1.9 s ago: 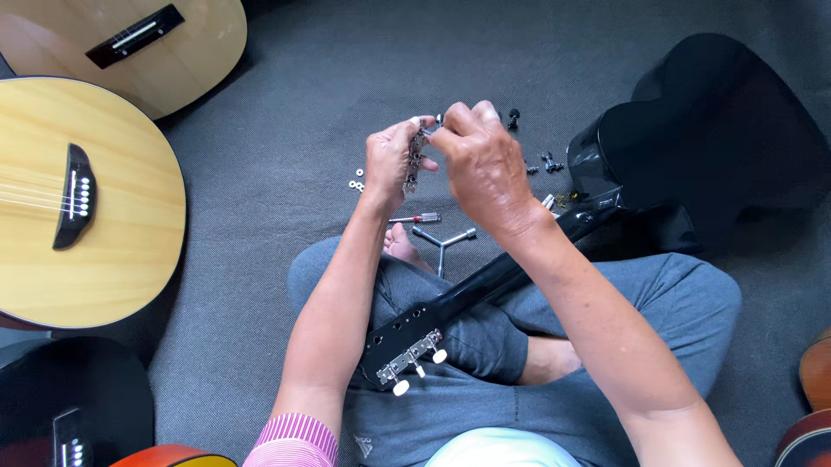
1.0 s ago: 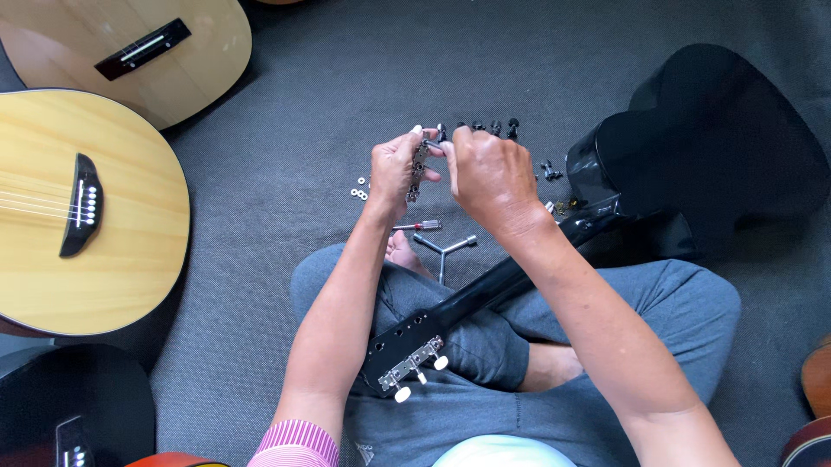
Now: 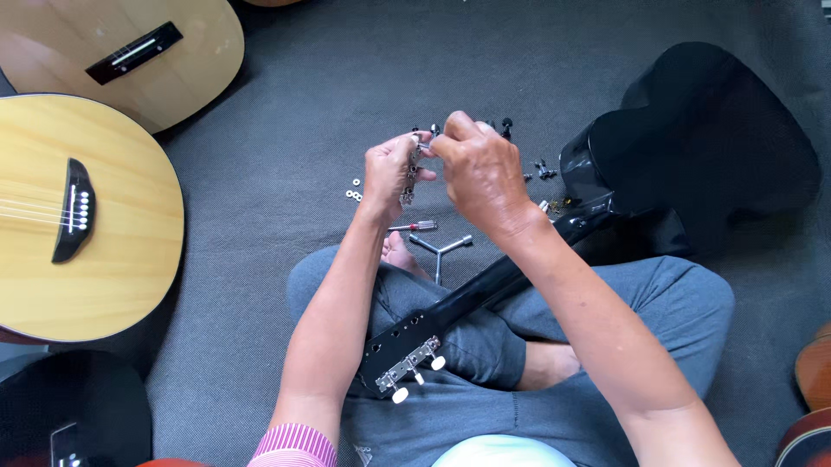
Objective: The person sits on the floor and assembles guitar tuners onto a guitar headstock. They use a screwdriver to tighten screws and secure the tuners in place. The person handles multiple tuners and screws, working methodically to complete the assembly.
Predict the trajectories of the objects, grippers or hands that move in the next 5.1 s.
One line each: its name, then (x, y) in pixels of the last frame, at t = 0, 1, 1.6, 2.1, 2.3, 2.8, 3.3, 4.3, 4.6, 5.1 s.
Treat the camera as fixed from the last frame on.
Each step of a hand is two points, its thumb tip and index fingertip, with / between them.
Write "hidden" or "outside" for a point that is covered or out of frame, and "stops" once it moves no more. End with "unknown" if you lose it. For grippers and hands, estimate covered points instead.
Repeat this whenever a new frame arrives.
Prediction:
metal tuner plate with white keys: (412, 173) (425, 147) (424, 149) (431, 155) (436, 158) (436, 162) (436, 160) (318, 138) (326, 143) (333, 141)
black-handled screwdriver: (434, 148) (449, 147) (447, 147) (455, 128) (473, 134) (461, 133) (456, 133) (383, 168) (380, 156) (374, 132)
left hand: (418, 142)/(428, 134) (433, 150)/(440, 135) (430, 150)/(439, 136) (445, 153)/(452, 142) (452, 156)/(459, 144) (447, 157)/(459, 148) (444, 165)/(455, 149) (287, 111)/(312, 103) (290, 114)/(319, 105) (296, 114)/(333, 106)
right hand: (446, 149)/(437, 158) (465, 148)/(459, 151) (469, 148)/(458, 155) (459, 134)/(463, 137) (459, 147)/(469, 159) (452, 151)/(449, 156) (456, 152)/(452, 153) (386, 178)/(390, 174) (345, 167)/(351, 167) (343, 155)/(345, 149)

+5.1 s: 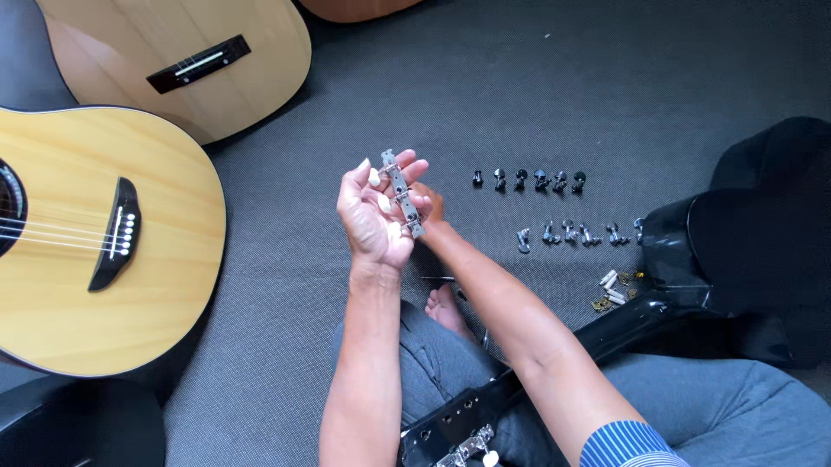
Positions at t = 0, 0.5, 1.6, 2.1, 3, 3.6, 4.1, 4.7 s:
metal tuner plate with white keys: (403, 193) (399, 199) (394, 189) (434, 214) (451, 250) (462, 270) (465, 273) (480, 265)
black-handled screwdriver: (443, 181) (446, 154) hidden (470, 134) (466, 194) (488, 210) (502, 209) (509, 215)
tuning key with white button: (374, 178) (373, 181) (365, 175) (422, 185) (456, 225) (472, 243) (478, 247) (485, 252)
left hand: (368, 163)/(407, 155) (371, 166)/(407, 156) (357, 161)/(399, 150) (395, 159)/(462, 191) (423, 170)/(492, 218) (446, 188)/(470, 246) (477, 268)/(500, 215) (487, 284)/(505, 251)
right hand: (400, 192)/(402, 186) (413, 172)/(403, 174) (428, 203)/(426, 197) (431, 158)/(436, 154) (453, 224)/(451, 231) (469, 238)/(460, 249) (474, 237)/(476, 253) (489, 250)/(473, 253)

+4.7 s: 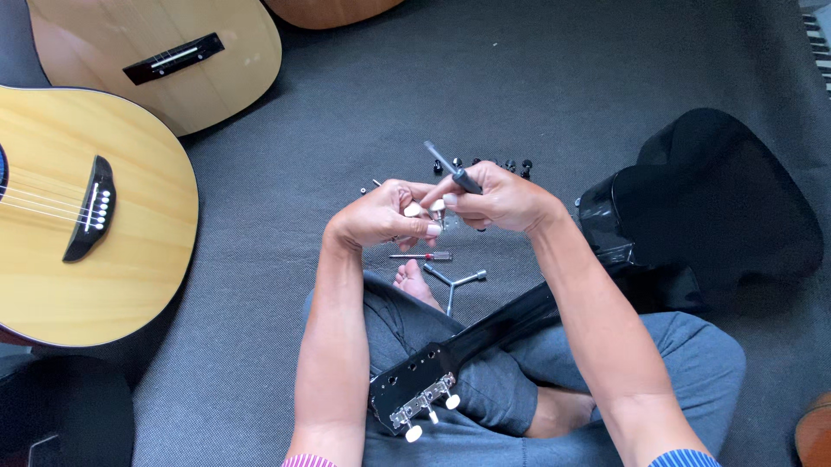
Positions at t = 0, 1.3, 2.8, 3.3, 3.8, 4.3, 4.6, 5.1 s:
metal tuner plate with white keys: (435, 221) (364, 158) (363, 149) (383, 148) (384, 156) (388, 157) (391, 158) (396, 159)
black-handled screwdriver: (456, 173) (393, 168) (404, 170) (441, 186) (424, 199) (420, 194) (422, 194) (416, 203)
left hand: (441, 235)/(456, 210) (339, 131)/(364, 133) (332, 126)/(365, 121) (373, 132)/(392, 117) (350, 133)/(401, 154) (347, 137)/(407, 157) (350, 136)/(410, 150) (370, 138)/(414, 172)
right hand: (441, 205)/(427, 206) (392, 174)/(387, 175) (397, 179)/(399, 178) (446, 192)/(442, 184) (430, 203)/(423, 212) (426, 198)/(415, 211) (430, 197)/(418, 213) (420, 198)/(396, 212)

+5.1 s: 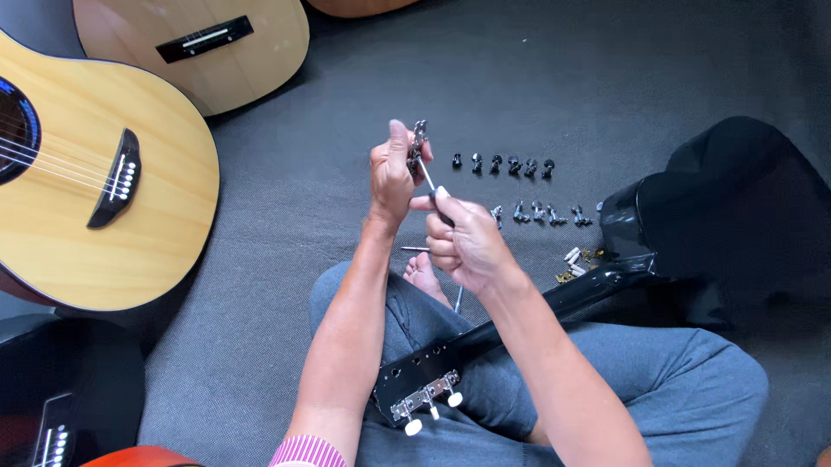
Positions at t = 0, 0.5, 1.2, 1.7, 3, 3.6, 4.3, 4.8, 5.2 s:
metal tuner plate with white keys: (417, 149) (419, 150) (406, 151) (411, 151) (416, 155) (417, 163) (420, 167) (423, 170) (425, 173)
black-handled screwdriver: (434, 195) (439, 191) (434, 180) (433, 168) (435, 166) (426, 161) hidden hidden hidden
left hand: (392, 126)/(434, 164) (407, 125)/(432, 161) (391, 126)/(427, 155) (390, 125)/(433, 153) (419, 150)/(438, 149) (419, 154)/(428, 161) (418, 160)/(427, 162) (422, 166)/(430, 162) (427, 164)/(433, 166)
right hand: (437, 190)/(413, 203) (432, 199)/(447, 208) (435, 186)/(429, 174) (442, 178)/(436, 179) (433, 175)/(441, 159) (437, 153)/(438, 157) (439, 157)/(439, 152) (445, 157)/(444, 155) (454, 155)/(456, 163)

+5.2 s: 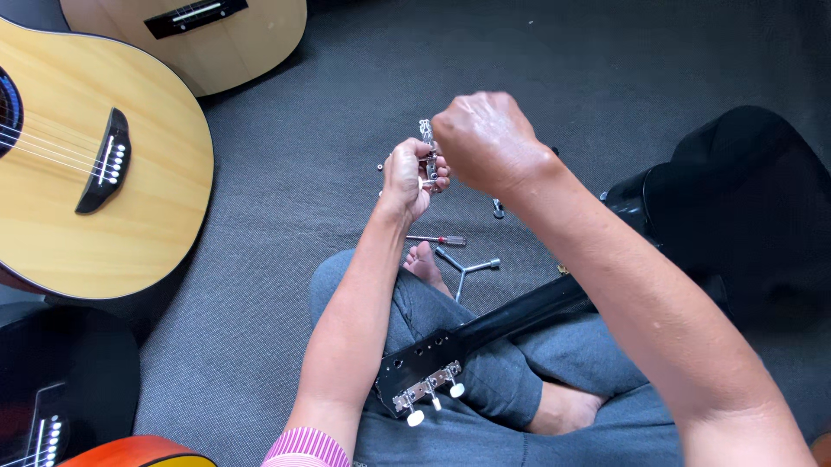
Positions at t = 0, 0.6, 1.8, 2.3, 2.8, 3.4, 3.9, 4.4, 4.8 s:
metal tuner plate with white keys: (430, 157) (435, 159) (439, 166) stops
black-handled screwdriver: hidden hidden hidden hidden hidden hidden hidden (476, 127) (455, 156)
left hand: (432, 148)/(438, 150) (438, 152)/(443, 153) (439, 153)/(445, 152) (440, 152)/(441, 153) (439, 153)/(445, 159) (447, 154)/(452, 158) (443, 154)/(448, 157) (446, 152)/(459, 158) (442, 154)/(452, 159)
right hand: (462, 139)/(463, 147) (458, 138)/(461, 142) (448, 152)/(452, 148) (461, 130)/(462, 147) (462, 143)/(468, 148) (463, 147)/(461, 145) (466, 139)/(461, 149) (488, 137)/(489, 130) (456, 162)/(453, 172)

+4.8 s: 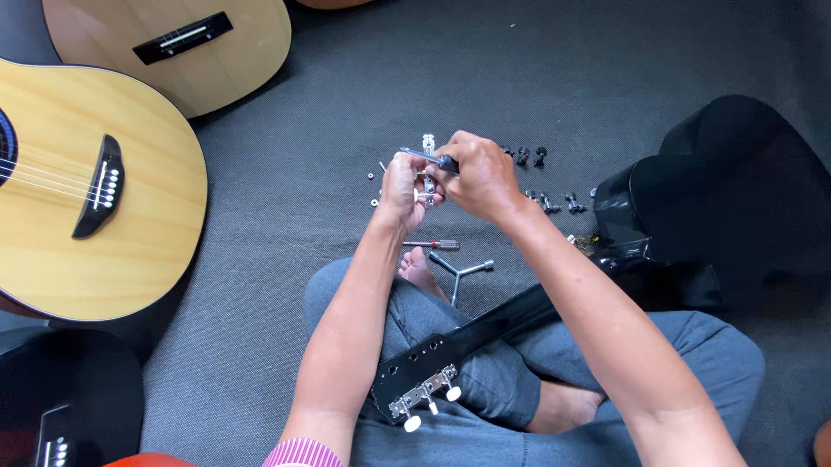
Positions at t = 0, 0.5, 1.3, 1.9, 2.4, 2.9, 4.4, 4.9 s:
metal tuner plate with white keys: (428, 173) (404, 157) (316, 140) (327, 138) (344, 137) (366, 140) (354, 134) (393, 146)
black-handled screwdriver: (438, 161) (411, 131) (393, 175) (393, 156) (393, 137) (411, 111) (411, 163) (428, 127)
left hand: (428, 160)/(439, 164) (393, 134)/(402, 149) (296, 136)/(323, 113) (304, 131)/(336, 109) (319, 123)/(358, 107) (343, 116)/(386, 107) (327, 119)/(366, 110) (362, 119)/(411, 127)
right hand: (439, 167)/(437, 177) (413, 151)/(414, 152) (391, 185)/(388, 185) (371, 170)/(377, 181) (371, 142)/(371, 150) (368, 128)/(369, 123) (398, 162)/(403, 170) (396, 139)/(392, 124)

